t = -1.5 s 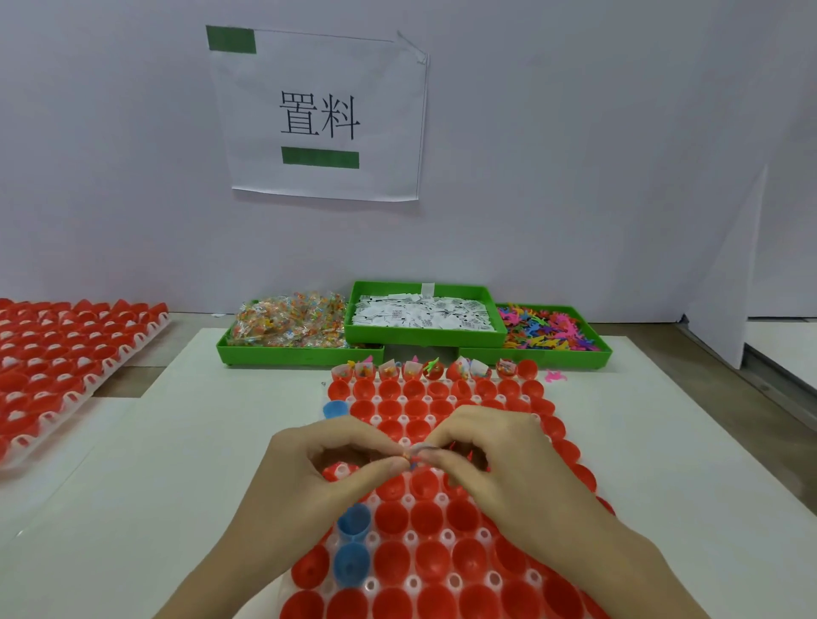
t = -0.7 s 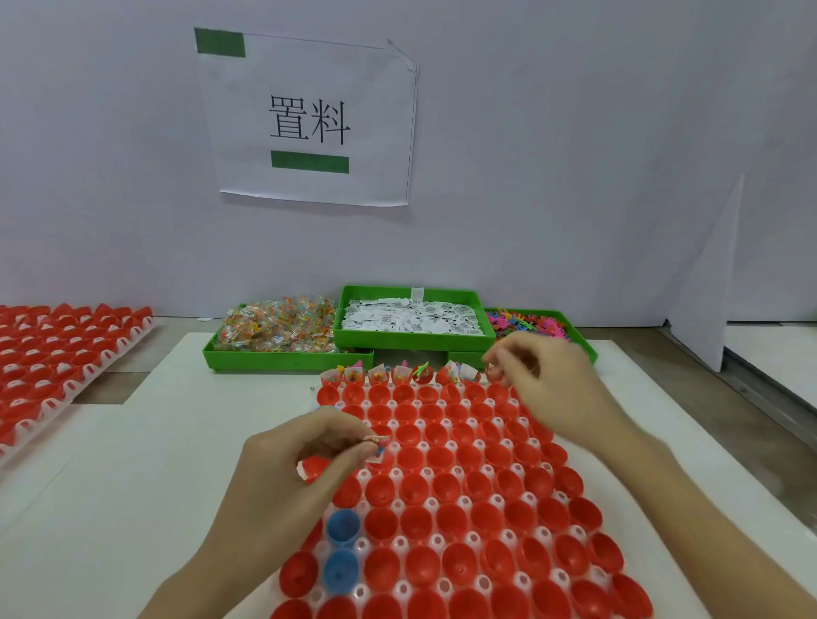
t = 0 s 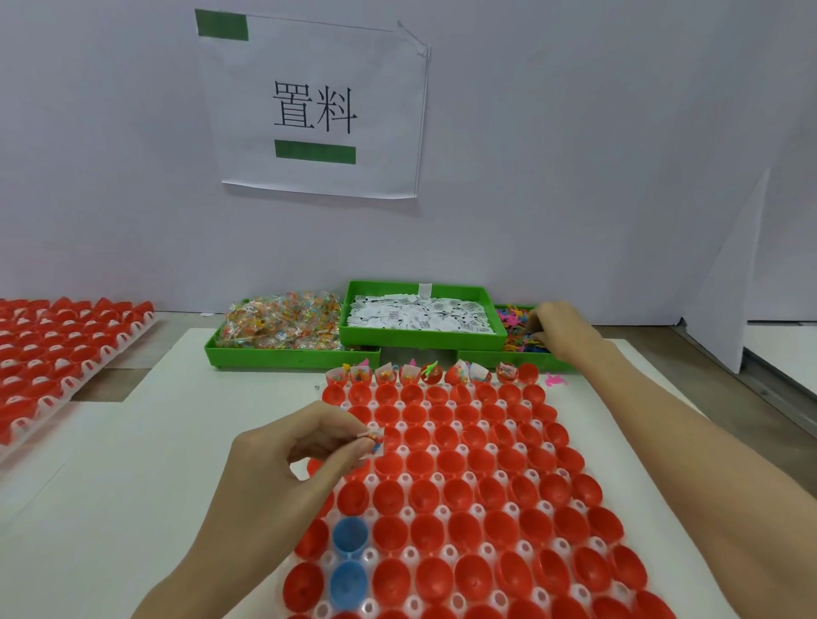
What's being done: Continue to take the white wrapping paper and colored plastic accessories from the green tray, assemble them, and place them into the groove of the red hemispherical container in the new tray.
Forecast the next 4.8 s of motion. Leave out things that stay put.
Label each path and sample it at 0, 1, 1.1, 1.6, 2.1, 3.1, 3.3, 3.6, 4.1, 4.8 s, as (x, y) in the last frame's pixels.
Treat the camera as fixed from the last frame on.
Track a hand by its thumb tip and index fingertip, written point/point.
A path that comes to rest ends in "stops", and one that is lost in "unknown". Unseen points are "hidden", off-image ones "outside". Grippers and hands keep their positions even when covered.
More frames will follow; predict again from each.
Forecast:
small packet with white paper: (373, 442) (408, 462) (415, 466) (455, 448) (541, 353) (524, 374) stops
blue plastic toy: hidden (423, 438) (418, 446) (454, 439) hidden hidden hidden hidden hidden hidden
left hand: (369, 450)/(370, 435) (400, 469)/(406, 448) (407, 472)/(412, 453) (447, 460)/(445, 440) (563, 423)/(541, 389) (558, 418)/(536, 397) (558, 419)/(536, 396) (559, 421)/(538, 393) (561, 422)/(539, 392) (564, 422)/(546, 379)
right hand: (537, 338)/(535, 335) (429, 439)/(427, 431) (425, 457)/(423, 449) (461, 454)/(451, 434) (543, 354)/(543, 345) (525, 369)/(528, 364) (530, 366)/(527, 368) (529, 366)/(527, 366) (530, 375)/(532, 368) (537, 350)/(526, 352)

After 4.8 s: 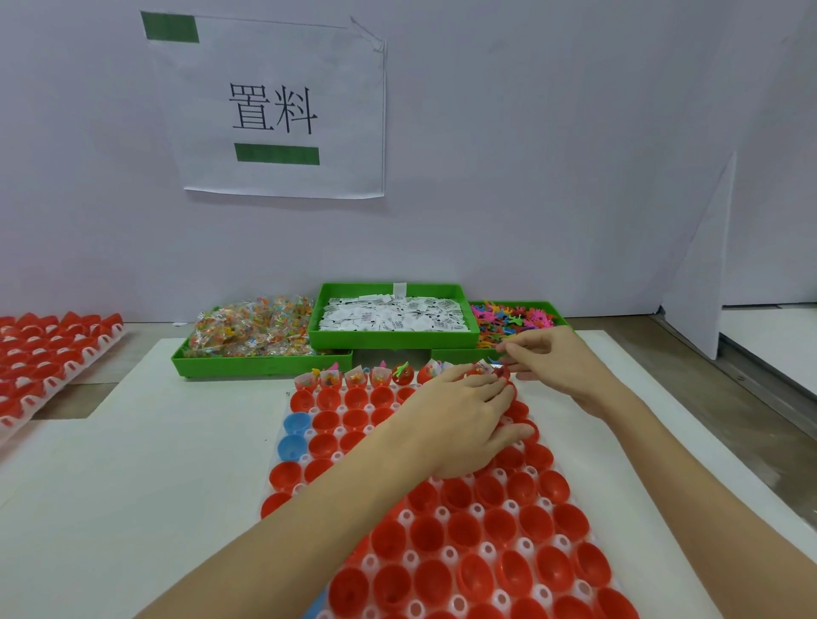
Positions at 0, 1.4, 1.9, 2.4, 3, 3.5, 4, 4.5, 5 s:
clear packet of colorful pieces: hidden (303, 369) (292, 393) (289, 401) (311, 408) (343, 455) (331, 443) (318, 440) (307, 435)
white folded paper: hidden hidden hidden (425, 316) (355, 397) (336, 445) (334, 440) (315, 436) (307, 434)
left hand: (530, 419)/(515, 375) (292, 362)/(306, 348) (283, 405)/(288, 388) (284, 404)/(288, 385) (304, 421)/(304, 407) (339, 467)/(338, 426) (323, 464)/(317, 446) (317, 456)/(303, 428) (310, 447)/(308, 427)
right hand: (508, 346)/(498, 348) (440, 336)/(422, 346) (429, 317)/(415, 315) (421, 319)/(421, 320) (364, 399)/(359, 392) (347, 445)/(334, 436) (520, 305)/(506, 310) (493, 329)/(500, 329) (477, 300)/(481, 292)

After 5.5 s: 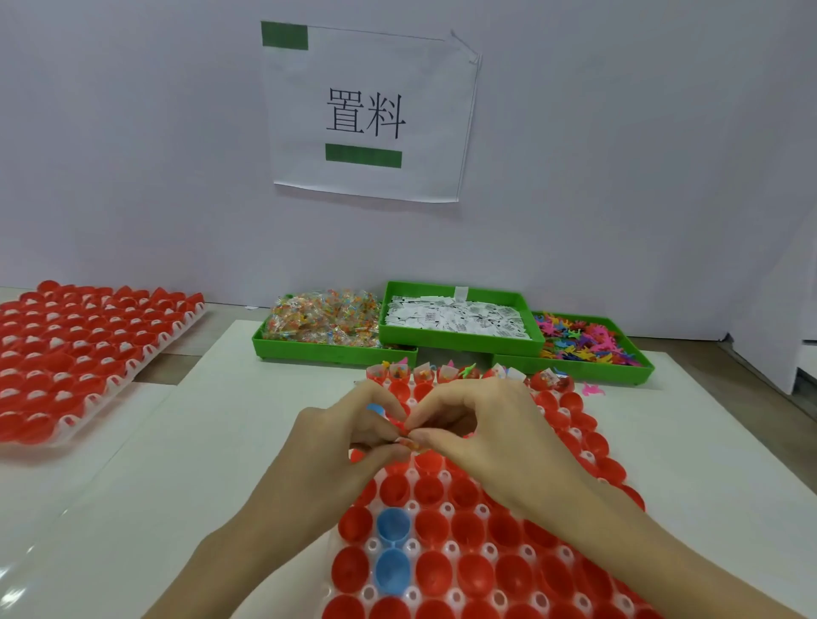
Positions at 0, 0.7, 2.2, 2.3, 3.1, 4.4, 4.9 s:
clear packet of colorful pieces: (406, 440) (365, 384) (376, 417) (376, 414) (369, 410) stops
white folded paper: (381, 402) (359, 379) hidden hidden (370, 406) stops
clear packet of colorful pieces: hidden hidden hidden hidden hidden (346, 301) (374, 391)
left hand: (407, 452)/(401, 420) (364, 397)/(353, 361) (366, 425)/(370, 418) (364, 426)/(372, 419) (336, 398)/(342, 392) (346, 311)/(346, 295) (375, 398)/(373, 389)
right hand: (414, 436)/(408, 429) (365, 377)/(363, 358) (372, 398)/(367, 400) (371, 399)/(367, 400) (551, 382)/(533, 395) (559, 392)/(548, 407) (561, 392)/(550, 409)

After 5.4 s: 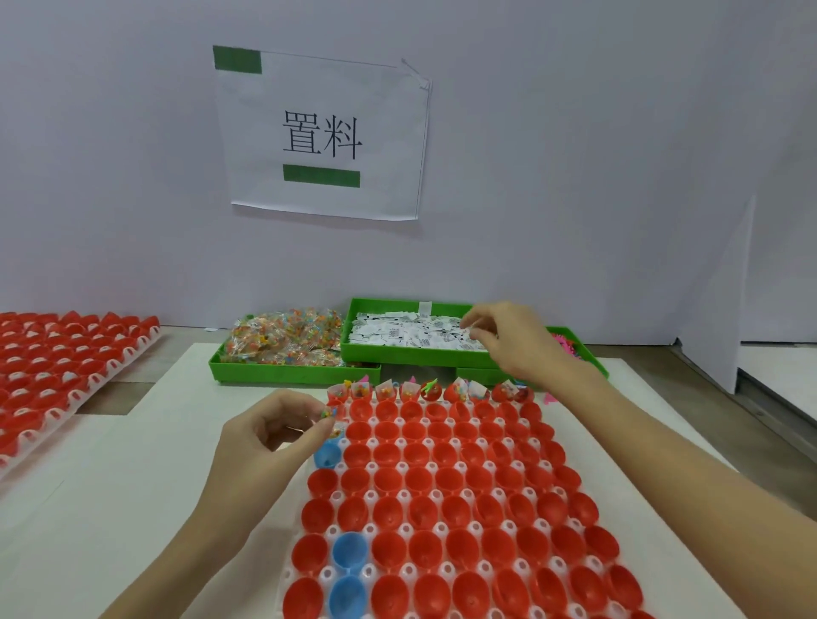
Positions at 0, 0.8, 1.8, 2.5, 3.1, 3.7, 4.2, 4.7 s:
clear packet of colorful pieces: (331, 413) (333, 425) (390, 455) (360, 440) (366, 445) (333, 415) (366, 440) (368, 441)
white folded paper: hidden (458, 338) (391, 462) (359, 443) (362, 446) (330, 416) (364, 431) (364, 434)
light blue plastic toy: hidden hidden hidden hidden hidden (522, 319) (384, 423) (379, 438)
left hand: (329, 423)/(326, 416) (335, 432)/(334, 425) (390, 471)/(382, 450) (364, 451)/(364, 418) (368, 457)/(365, 429) (340, 430)/(334, 399) (362, 442)/(360, 394) (364, 444)/(361, 417)
right hand: (471, 329)/(460, 325) (463, 336)/(461, 338) (396, 466)/(399, 467) (559, 342)/(539, 340) (518, 357)/(525, 359) (532, 321)/(530, 328) (387, 425)/(391, 415) (381, 448)/(371, 431)

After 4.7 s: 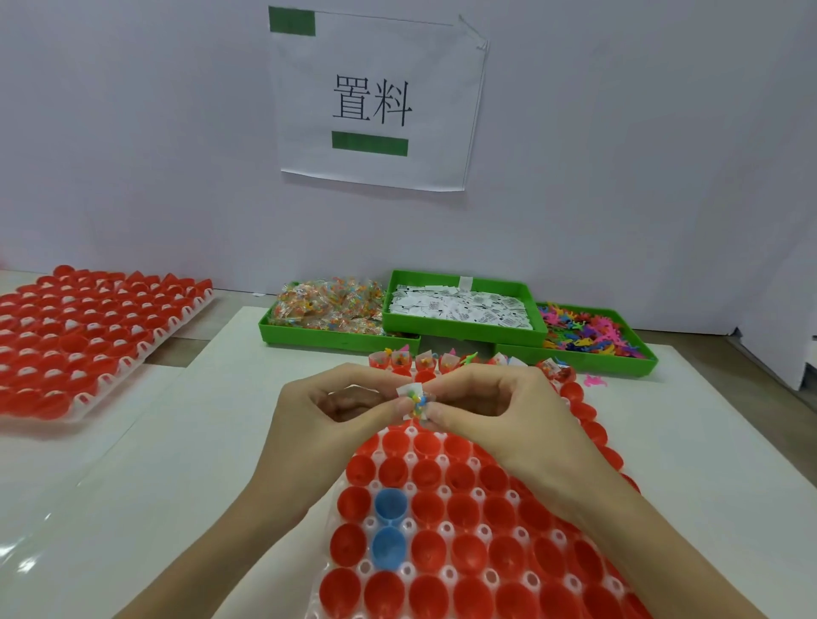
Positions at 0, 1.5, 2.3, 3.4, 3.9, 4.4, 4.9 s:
clear packet of colorful pieces: (415, 402) (396, 392) (392, 394) (399, 395) stops
light blue plastic toy: (421, 403) hidden hidden hidden (407, 394) stops
left hand: (411, 405)/(409, 380) (407, 429)/(400, 431) (408, 434)/(402, 430) (399, 421)/(408, 414) (333, 328)/(338, 309) (325, 317)/(329, 318) (341, 298)/(342, 293)
right hand: (427, 410)/(418, 394) (394, 390)/(395, 385) (388, 390)/(394, 381) (572, 337)/(539, 365) (601, 339)/(559, 370) stops

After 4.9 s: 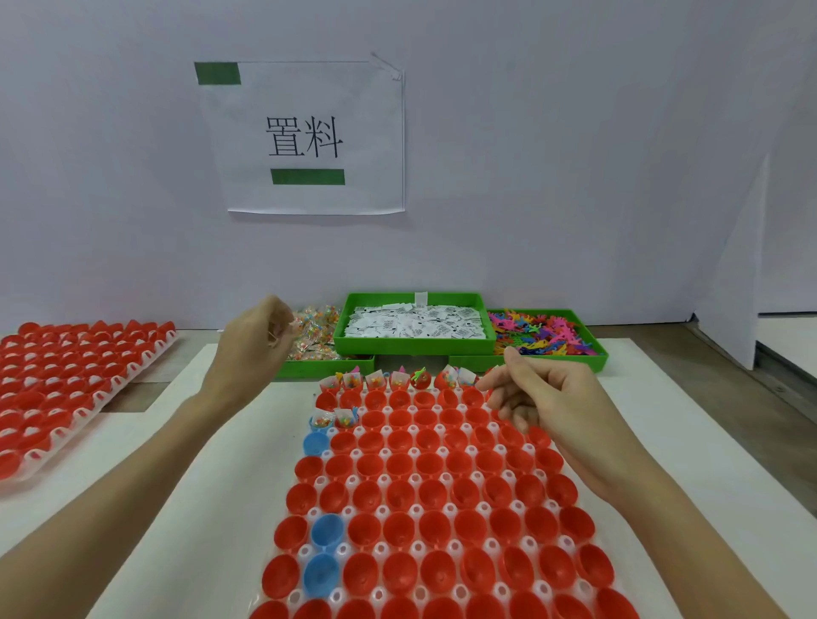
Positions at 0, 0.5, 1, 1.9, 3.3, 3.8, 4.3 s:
clear packet of colorful pieces: (294, 325) (329, 392) (318, 396) (319, 399) (353, 435) (371, 474) (348, 449)
white folded paper: hidden hidden hidden hidden (412, 413) (377, 474) (352, 445)
left hand: (286, 329)/(286, 324) (319, 403)/(322, 386) (308, 404)/(316, 383) (309, 404)/(314, 389) (347, 433)/(355, 425) (371, 464)/(374, 439) (349, 444)/(355, 427)
right hand: (508, 345)/(477, 382) (495, 362)/(473, 389) (453, 319)/(440, 320) (441, 324)/(443, 328) (415, 410)/(415, 408) (404, 452)/(378, 461) (521, 354)/(509, 358)

